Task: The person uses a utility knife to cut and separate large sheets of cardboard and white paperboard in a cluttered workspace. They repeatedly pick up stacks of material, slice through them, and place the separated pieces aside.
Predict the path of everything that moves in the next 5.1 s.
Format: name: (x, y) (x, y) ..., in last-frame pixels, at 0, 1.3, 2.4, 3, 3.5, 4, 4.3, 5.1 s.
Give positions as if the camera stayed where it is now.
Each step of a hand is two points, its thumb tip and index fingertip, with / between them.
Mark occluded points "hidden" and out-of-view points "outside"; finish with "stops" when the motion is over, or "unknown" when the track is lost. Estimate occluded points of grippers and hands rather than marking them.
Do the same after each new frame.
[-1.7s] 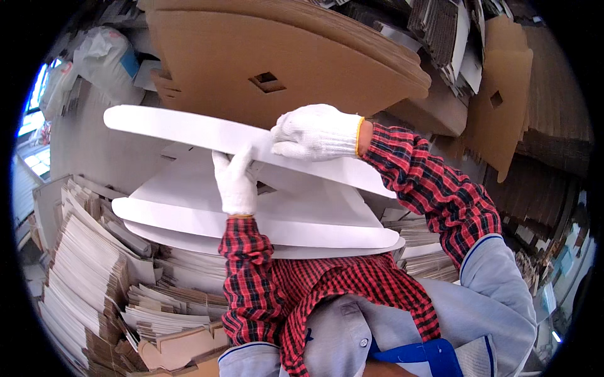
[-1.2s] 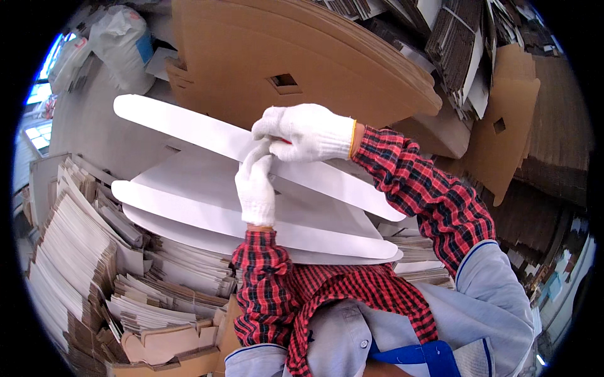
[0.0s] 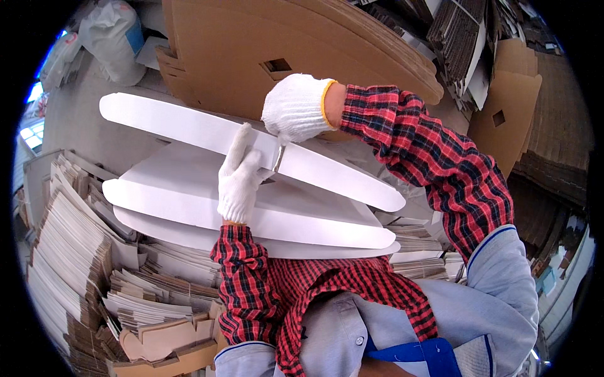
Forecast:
red utility knife: (280, 156) (286, 149) hidden hidden (358, 144) hidden hidden (378, 183)
white and brown die-cut cardboard sheet: (260, 156) (265, 150) (272, 127) (277, 212) stops
white and brown die-cut cardboard sheet: (277, 68) (277, 68) (277, 68) (286, 65) (258, 96) (257, 147) (254, 156) (280, 184)
white and brown die-cut cardboard sheet: hidden hidden hidden hidden (279, 68) (272, 83) (267, 88) (254, 140)
left hand: (257, 154)/(248, 129) (271, 166)/(247, 132) (279, 142)/(276, 122) (272, 118)/(262, 116) (284, 81)/(242, 90) (253, 166)/(194, 151) (246, 184)/(190, 168) (257, 145)/(248, 132)
right hand: (286, 127)/(287, 124) (294, 135)/(290, 131) (358, 70)/(363, 60) (361, 79)/(371, 59) (350, 147)/(354, 129) (363, 100)/(369, 92) (362, 99)/(368, 101) (368, 183)/(343, 159)

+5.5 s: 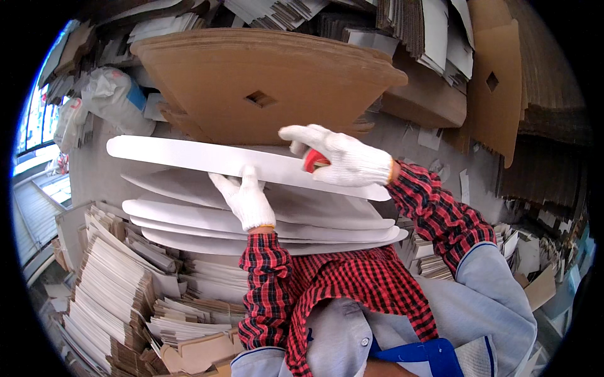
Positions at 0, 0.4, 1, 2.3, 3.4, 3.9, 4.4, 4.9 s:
red utility knife: (314, 160) (290, 147) (272, 162) (273, 171) (270, 172) (268, 172) (257, 169) (398, 182)
white and brown die-cut cardboard sheet: (253, 163) (253, 160) (246, 168) (257, 172) (257, 172) (257, 173) (255, 170) (246, 177)
bunch of white and brown cardboard sheets: (279, 242) (279, 242) (279, 242) (279, 242) (279, 242) (279, 242) (279, 242) (273, 223)
left hand: (249, 168)/(216, 162) (255, 166)/(259, 158) (259, 164)/(268, 162) (255, 183)/(243, 159) (261, 194)/(243, 166) (248, 187)/(239, 164) (245, 182)/(242, 164) (259, 215)/(264, 195)
right hand: (317, 173)/(286, 135) (297, 151)/(250, 127) (280, 155)/(249, 161) (274, 147)/(278, 141) (273, 153)/(275, 150) (272, 152)/(273, 147) (268, 158)/(269, 153) (398, 169)/(389, 168)

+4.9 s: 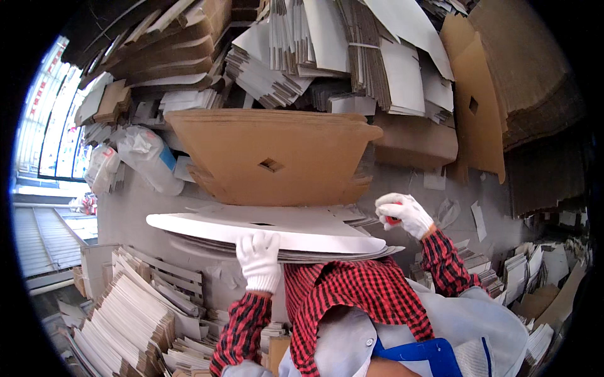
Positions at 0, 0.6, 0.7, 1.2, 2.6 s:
red utility knife: (391, 220) (409, 219) (405, 214) hidden (414, 109)
bunch of white and brown cardboard sheets: (281, 254) (305, 202) (307, 201) (323, 166) (309, 134)
left hand: (273, 254)/(277, 236) (280, 208)/(282, 192) (281, 206)/(282, 192) (278, 170)/(284, 137) (296, 174)/(288, 142)
right hand: (383, 206)/(378, 207) (414, 205)/(408, 196) (410, 201)/(406, 194) (415, 167)/(416, 163) (350, 168)/(350, 150)

